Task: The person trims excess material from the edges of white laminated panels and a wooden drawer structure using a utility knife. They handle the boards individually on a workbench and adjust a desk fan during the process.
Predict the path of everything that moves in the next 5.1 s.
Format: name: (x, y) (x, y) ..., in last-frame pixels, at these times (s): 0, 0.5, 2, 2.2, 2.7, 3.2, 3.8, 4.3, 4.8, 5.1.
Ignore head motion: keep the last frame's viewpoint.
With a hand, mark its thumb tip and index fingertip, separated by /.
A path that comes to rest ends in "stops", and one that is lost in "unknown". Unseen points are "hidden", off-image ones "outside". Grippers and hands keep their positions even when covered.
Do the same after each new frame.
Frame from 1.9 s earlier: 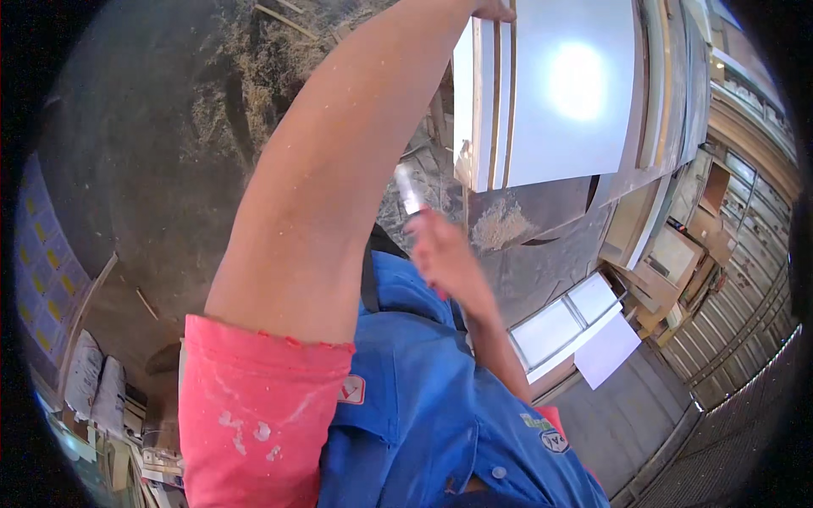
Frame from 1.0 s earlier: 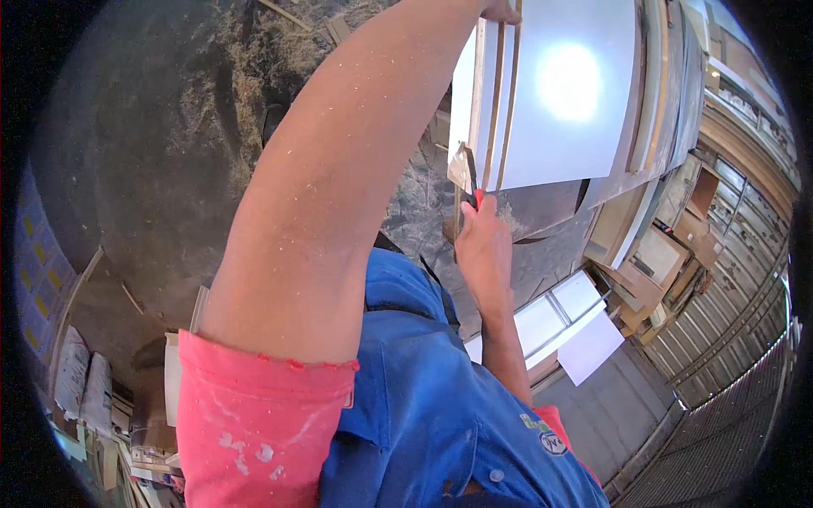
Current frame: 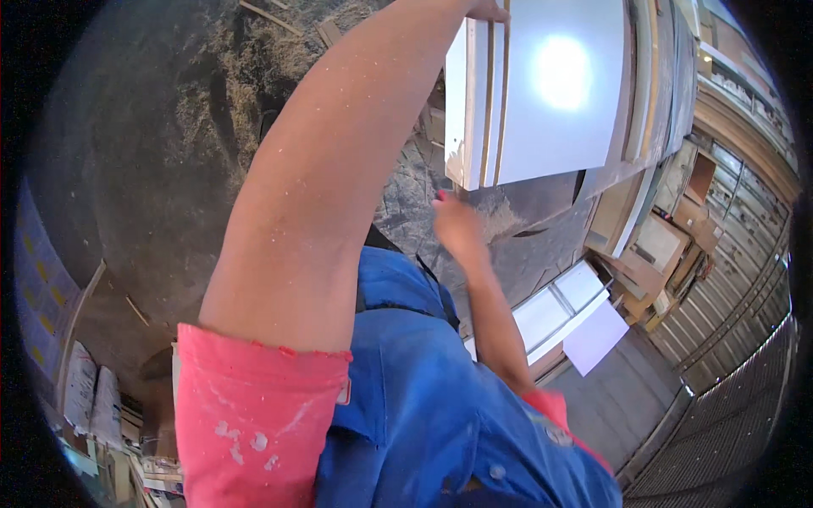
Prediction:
red and black utility knife: (440, 197) (446, 213) (352, 201) (363, 198) (346, 104) outside outside outside hidden hidden
left hand: (505, 14)/outside (508, 20)/outside (491, 36)/outside (487, 40)/outside outside unknown
right hand: (440, 208)/(446, 207) (436, 218)/(443, 221) (345, 210)/(358, 207) (353, 204)/(366, 204) (332, 100)/(342, 108) outside outside unknown

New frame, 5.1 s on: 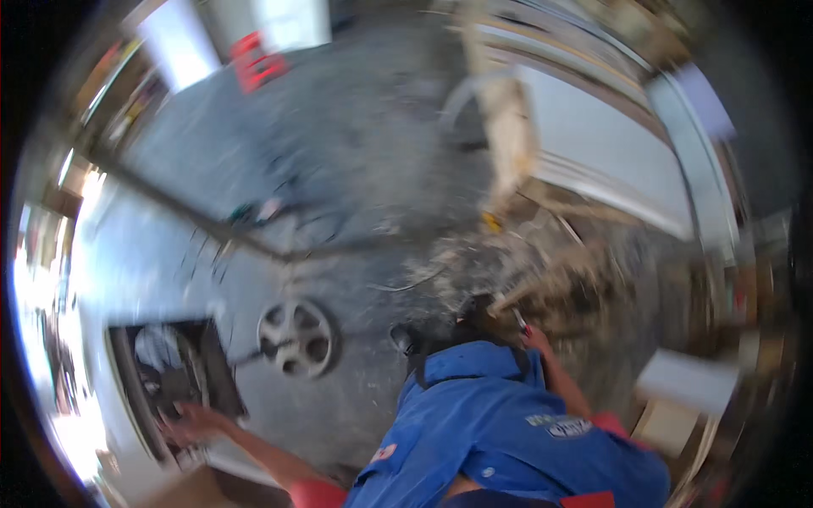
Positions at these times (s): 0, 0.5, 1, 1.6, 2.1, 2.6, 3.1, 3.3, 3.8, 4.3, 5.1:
red and black utility knife: (523, 326) (533, 391) (562, 357) (623, 301) (679, 212) (674, 223) (670, 233) stops
left hand: (178, 400)/(165, 406) (480, 323)/(483, 307) (569, 225)/(572, 205) (610, 191)/(609, 186) (608, 190)/(598, 194) (585, 172)/(577, 156) (589, 150)/(574, 142) (588, 147)/(575, 137) (557, 135)/(561, 120) (577, 140)/(562, 127) (570, 138)/(556, 121)
right hand: (516, 335)/(521, 330) (527, 399)/(528, 397) (559, 363)/(556, 363) (625, 310)/(623, 302) (679, 218)/(683, 211) (689, 213)/(690, 209) (670, 233)/(667, 230) (669, 227)/(664, 225) (668, 224)/(664, 223) (663, 228)/(657, 227) (670, 225)/(664, 225)

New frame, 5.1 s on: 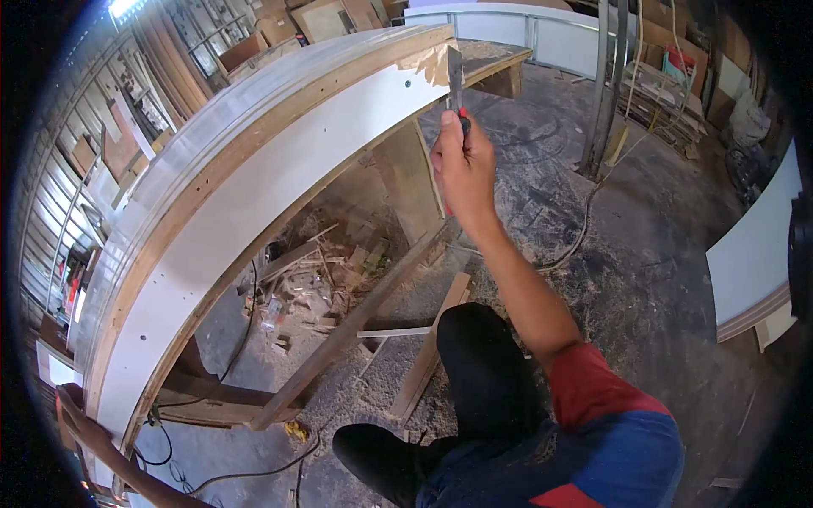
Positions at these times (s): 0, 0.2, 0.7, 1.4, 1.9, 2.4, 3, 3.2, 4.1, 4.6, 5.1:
red and black utility knife: (459, 119) (453, 120) (464, 115) (458, 116) (455, 124) (456, 147) (445, 119) (446, 131) (432, 169) (456, 105) (468, 136)
left hand: (66, 395)/(62, 385) (67, 395)/(59, 382) (62, 382)/(74, 379) (65, 386)/(67, 378) (63, 387)/(67, 378) (61, 378)/(72, 375) (58, 387)/(75, 392) (58, 391)/(72, 397) (63, 393)/(62, 383) (66, 398)/(57, 385) (69, 390)/(61, 378)
right hand: (439, 116)/(436, 140) (447, 112)/(442, 147) (449, 115)/(445, 138) (441, 121)/(440, 132) (437, 125)/(433, 136) (441, 150)/(430, 159) (432, 126)/(429, 138) (433, 134)/(430, 144) (427, 165)/(435, 158) (439, 108)/(448, 113) (448, 139)/(458, 144)

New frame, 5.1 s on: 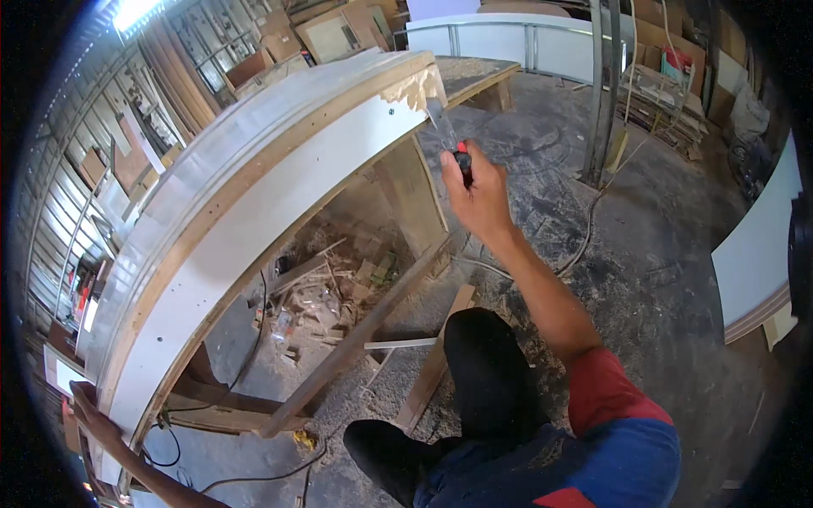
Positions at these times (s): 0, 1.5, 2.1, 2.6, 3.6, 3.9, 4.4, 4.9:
red and black utility knife: (459, 155) (447, 145) (437, 163) (447, 163) (411, 145) (424, 162) (417, 167) (390, 231)
left hand: (79, 394)/(71, 382) (73, 389)/(77, 378) (73, 381)/(81, 379) (72, 385)/(87, 394) (110, 273)/(120, 295) (110, 272)/(121, 292) (111, 278)/(124, 287) (115, 283)/(125, 291)
right hand: (439, 159)/(450, 162) (428, 147)/(428, 158) (417, 169)/(412, 191) (436, 167)/(433, 180) (406, 155)/(392, 168) (423, 166)/(406, 186) (410, 173)/(402, 187) (400, 226)/(395, 227)

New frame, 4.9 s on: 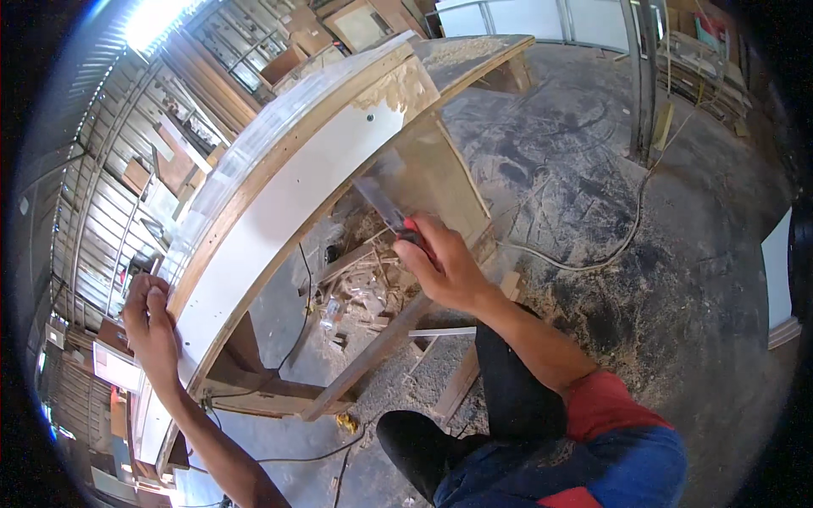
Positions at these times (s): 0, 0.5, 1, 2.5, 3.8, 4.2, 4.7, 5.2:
red and black utility knife: (405, 231) (437, 139) (443, 156) (457, 127) (469, 116) (481, 127) (446, 231) (450, 126)
right hand: (413, 227)/(412, 227) (426, 146)/(423, 158) (435, 163)/(431, 172) (438, 138)/(442, 148) (449, 126)/(461, 123) (463, 136)/(475, 135) (452, 220)/(461, 208) (432, 135)/(443, 134)

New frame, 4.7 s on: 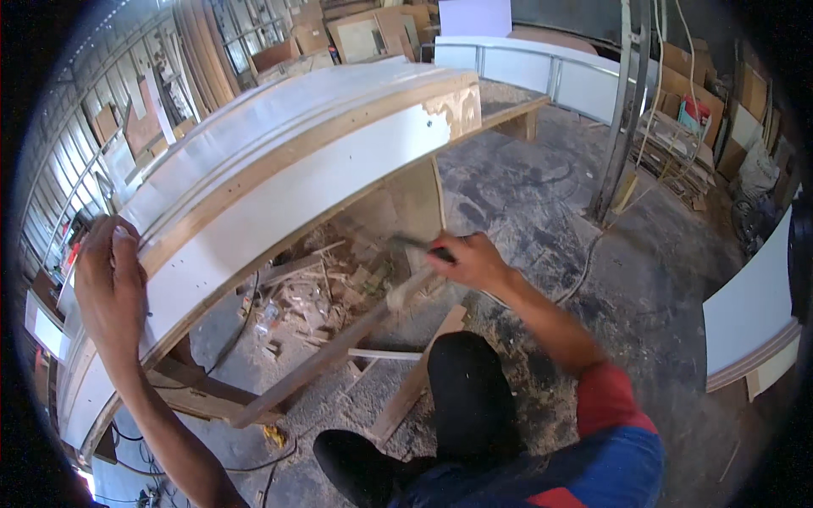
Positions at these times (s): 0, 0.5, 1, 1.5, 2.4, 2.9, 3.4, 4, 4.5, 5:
red and black utility knife: (432, 250) (471, 154) (480, 155) (482, 159) (467, 165) (447, 186) (469, 179) (446, 179) (448, 172) (454, 167)
right hand: (440, 241)/(449, 232) (454, 157)/(460, 159) (458, 158)/(463, 159) (460, 161)/(463, 168) (450, 168)/(455, 175) (438, 193)/(439, 210) (454, 180)/(457, 185) (432, 183)/(443, 187) (431, 178)/(440, 182) (441, 170)/(447, 172)

